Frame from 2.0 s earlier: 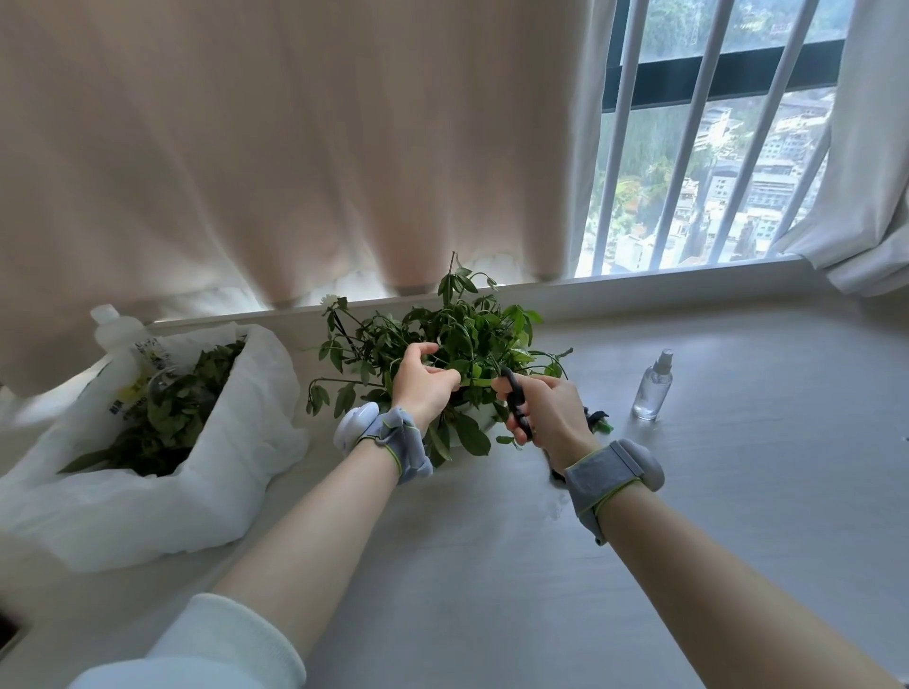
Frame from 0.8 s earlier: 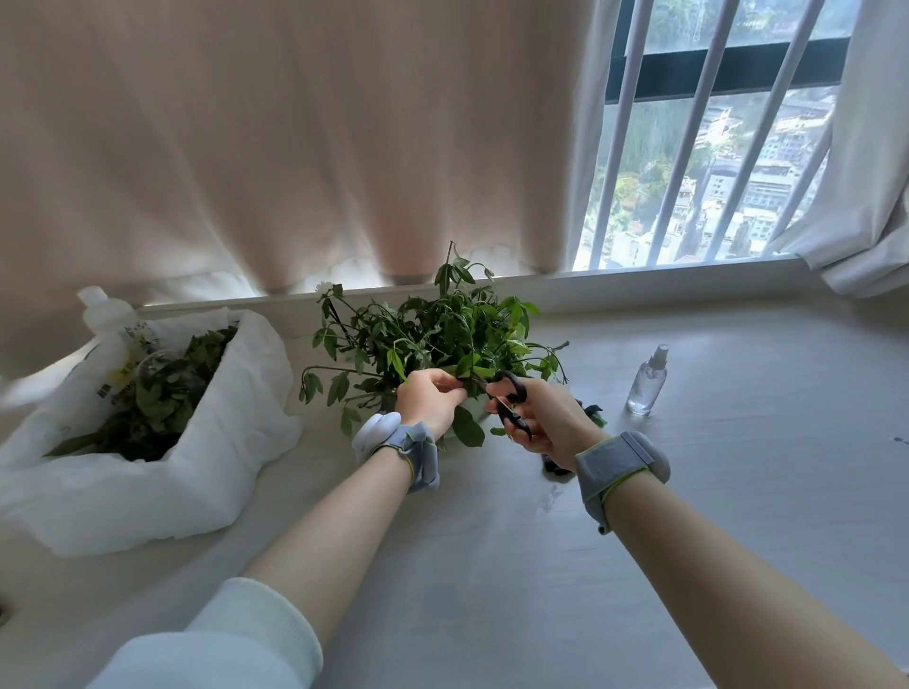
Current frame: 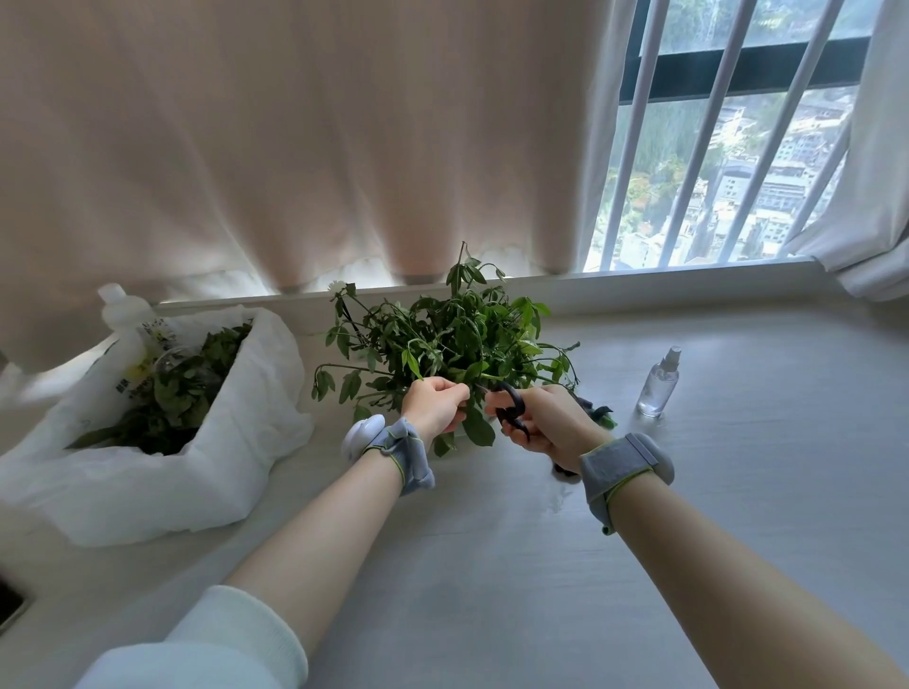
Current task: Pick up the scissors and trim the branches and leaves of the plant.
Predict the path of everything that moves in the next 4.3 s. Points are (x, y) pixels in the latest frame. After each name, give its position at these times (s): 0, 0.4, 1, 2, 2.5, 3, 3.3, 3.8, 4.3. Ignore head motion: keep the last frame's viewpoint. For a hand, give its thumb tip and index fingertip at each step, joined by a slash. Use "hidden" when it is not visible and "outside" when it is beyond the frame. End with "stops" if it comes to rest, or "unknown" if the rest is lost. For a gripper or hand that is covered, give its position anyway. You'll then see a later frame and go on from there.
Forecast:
black-handled scissors: (504, 406) (496, 423) (450, 426) (446, 423) (451, 430) (424, 455) (409, 467) (387, 485) (384, 482)
small leafy sprig: (470, 402) (445, 426) (390, 493) stops
left hand: (463, 389)/(467, 395) (438, 413)/(438, 420) (404, 438)/(388, 424) (399, 461)/(405, 467) (438, 459)/(453, 425) (422, 481)/(435, 466) (379, 495)/(390, 479) (342, 505)/(360, 497) (341, 506)/(366, 489)
right hand: (496, 401)/(486, 413) (481, 415)/(478, 430) (428, 418)/(437, 432) (439, 412)/(439, 424) (446, 421)/(446, 433) (420, 450)/(412, 458) (401, 460)/(402, 475) (373, 485)/(379, 493) (374, 477)/(387, 488)

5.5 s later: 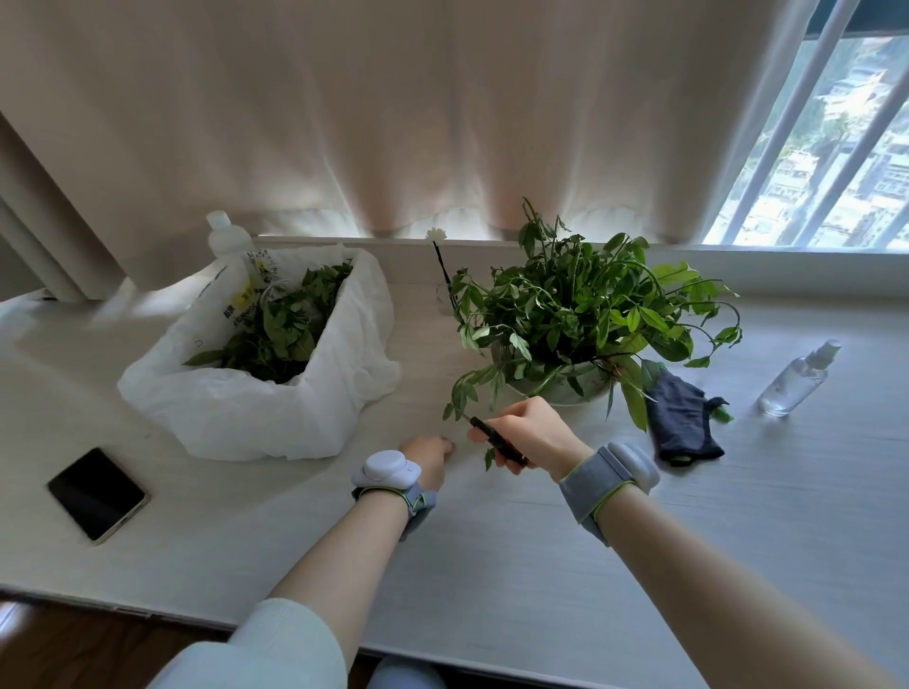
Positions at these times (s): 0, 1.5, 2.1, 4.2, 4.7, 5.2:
black-handled scissors: (491, 436) (495, 429) (493, 429) (554, 417) (565, 414) (569, 443)
leafy potted plant: (574, 314) (574, 314) (574, 314) hidden hidden (544, 312)
right hand: (475, 430)/(480, 446) (476, 421)/(477, 438) (472, 422)/(472, 435) (558, 413)/(566, 433) (571, 413)/(578, 433) (575, 449)/(591, 459)

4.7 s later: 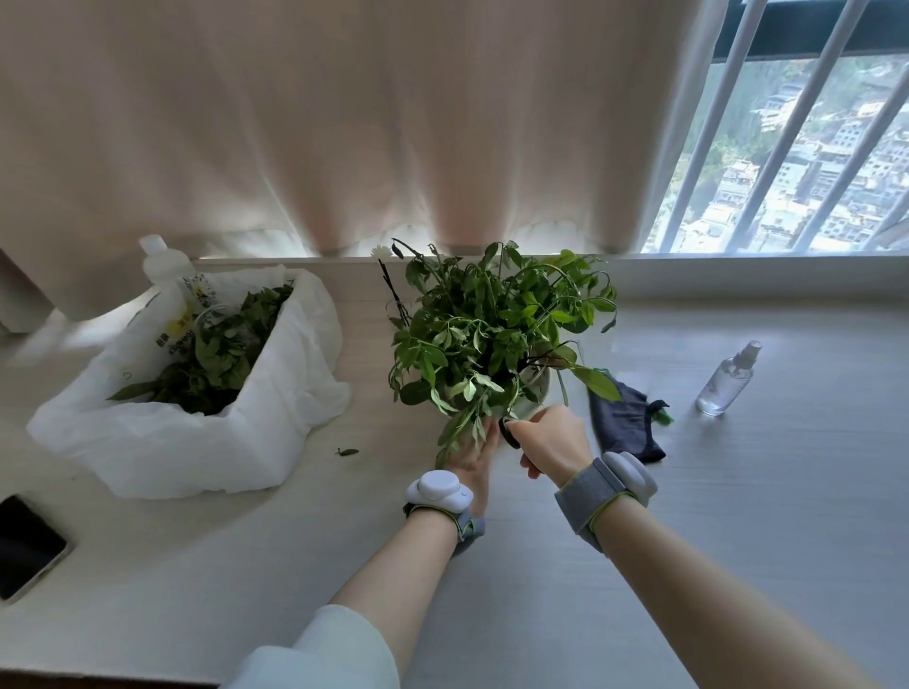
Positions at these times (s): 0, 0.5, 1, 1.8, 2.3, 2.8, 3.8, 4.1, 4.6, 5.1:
black-handled scissors: (507, 428) (512, 456) (518, 448) (521, 469) (523, 485) (503, 463) (485, 459) (488, 457) (481, 467) (476, 461)
right hand: (513, 426)/(521, 445) (519, 462)/(533, 472) (531, 448)/(536, 463) (528, 468)/(540, 482) (529, 491)/(541, 500) (499, 468)/(504, 478) (485, 468)/(484, 455) (489, 464)/(488, 449) (483, 468)/(479, 459) (478, 462)/(472, 457)

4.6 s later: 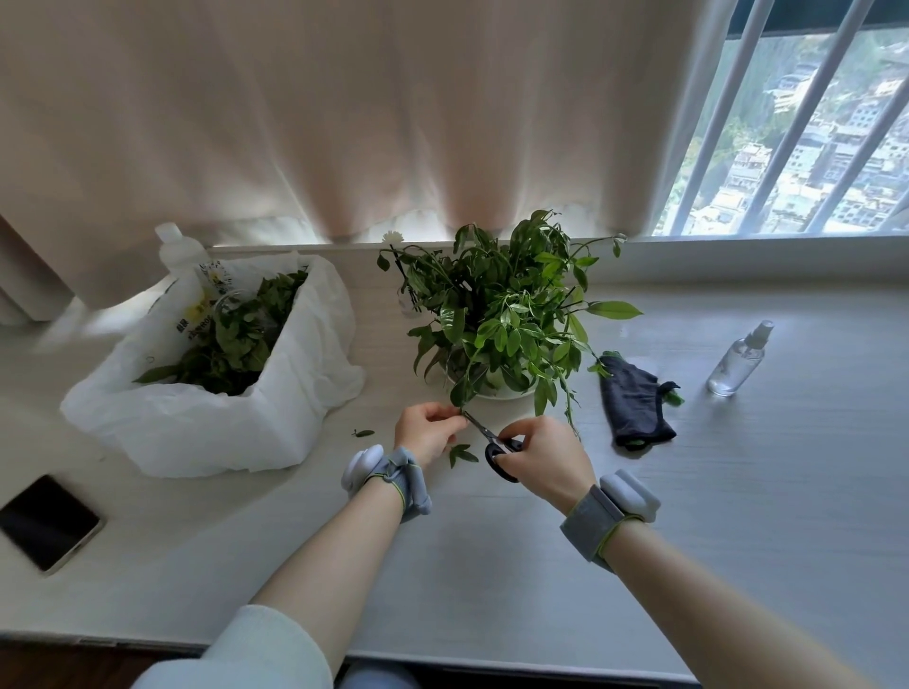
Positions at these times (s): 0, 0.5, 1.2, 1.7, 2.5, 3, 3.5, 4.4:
black-handled scissors: (496, 445) (490, 439) (489, 439) (485, 439) (504, 438) (520, 432) (531, 436) (534, 441)
small narrow green leaf: (462, 411) (459, 411) (456, 414) (454, 416) (459, 491) stops
left hand: (465, 417)/(461, 413) (465, 417)/(459, 418) (462, 420)/(455, 420) (460, 423)/(453, 422) (463, 421)/(462, 416) (470, 426)/(492, 393) (487, 438)/(501, 398) (464, 443)/(479, 417)
right hand: (497, 446)/(493, 438) (493, 440)/(487, 436) (491, 440)/(489, 441) (487, 439)/(480, 439) (509, 446)/(510, 450) (525, 439)/(522, 444) (536, 443)/(535, 449) (539, 447)/(536, 453)

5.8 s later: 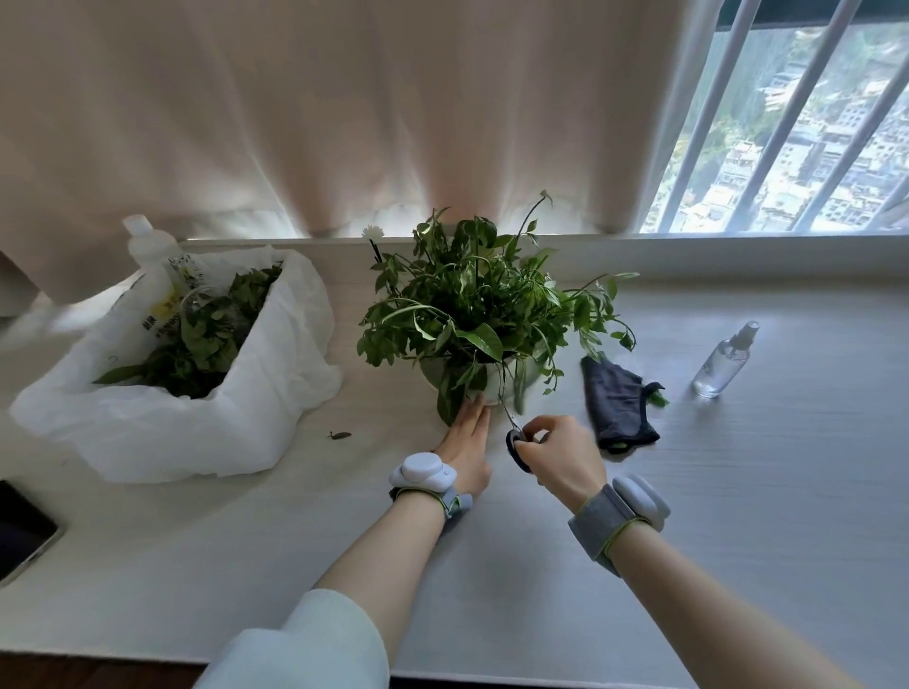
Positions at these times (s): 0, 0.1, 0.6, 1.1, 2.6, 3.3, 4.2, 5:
black-handled scissors: (516, 435) (513, 433) (509, 439) (481, 446) (489, 423) (478, 425) (423, 438) (423, 434)
leafy potted plant: (480, 308) (478, 307) (478, 307) (478, 307) (455, 309) stops
left hand: (475, 451)/(482, 399) (477, 451)/(483, 398) (452, 437)/(467, 434) (415, 426)/(431, 385) (465, 428)/(477, 385) (433, 456)/(456, 423) (398, 405)/(390, 408) (397, 410)/(395, 411)
right hand: (519, 441)/(515, 439) (516, 440)/(512, 440) (504, 439)/(498, 447) (475, 441)/(475, 450) (490, 428)/(486, 429) (475, 431)/(471, 433) (419, 438)/(416, 443) (419, 431)/(412, 438)

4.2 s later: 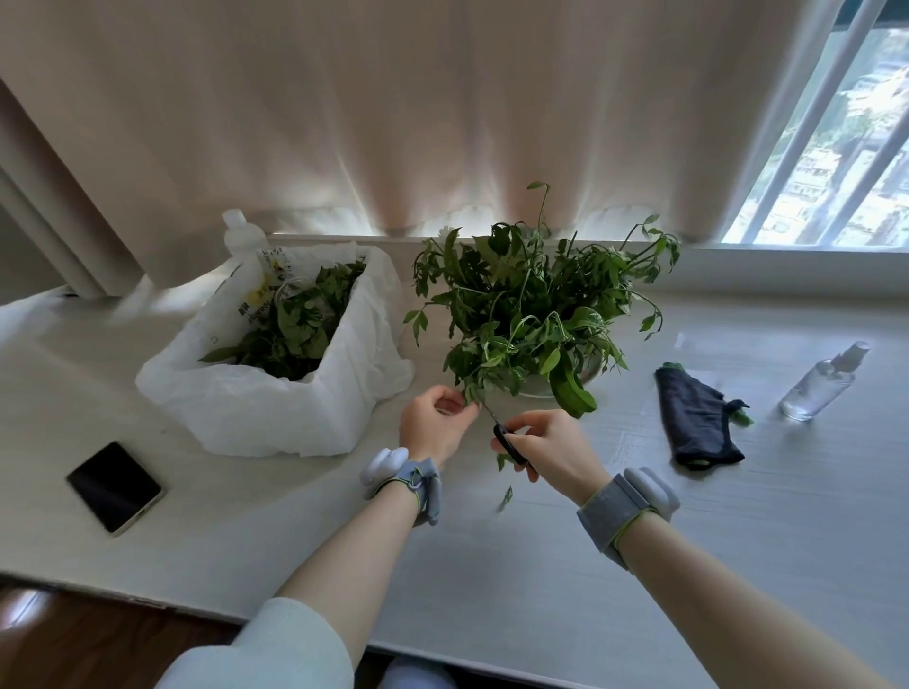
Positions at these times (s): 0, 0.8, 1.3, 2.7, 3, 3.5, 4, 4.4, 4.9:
black-handled scissors: (503, 436) (502, 432) (505, 432) (511, 447) (508, 451) (500, 449) (500, 449) (495, 450) (493, 455)
left hand: (476, 402)/(468, 405) (474, 407)/(474, 408) (474, 406)/(474, 409) (471, 398)/(465, 394) (456, 404)/(459, 401) (448, 402)/(455, 399) (463, 411)/(453, 406) (452, 417)/(447, 402) (452, 419)/(448, 407)
right hand: (499, 436)/(495, 441) (498, 430)/(491, 436) (500, 433)/(494, 435) (505, 446)/(511, 461) (503, 450)/(507, 464) (496, 445)/(495, 456) (496, 445)/(495, 455) (489, 450)/(490, 458) (485, 458)/(487, 468)

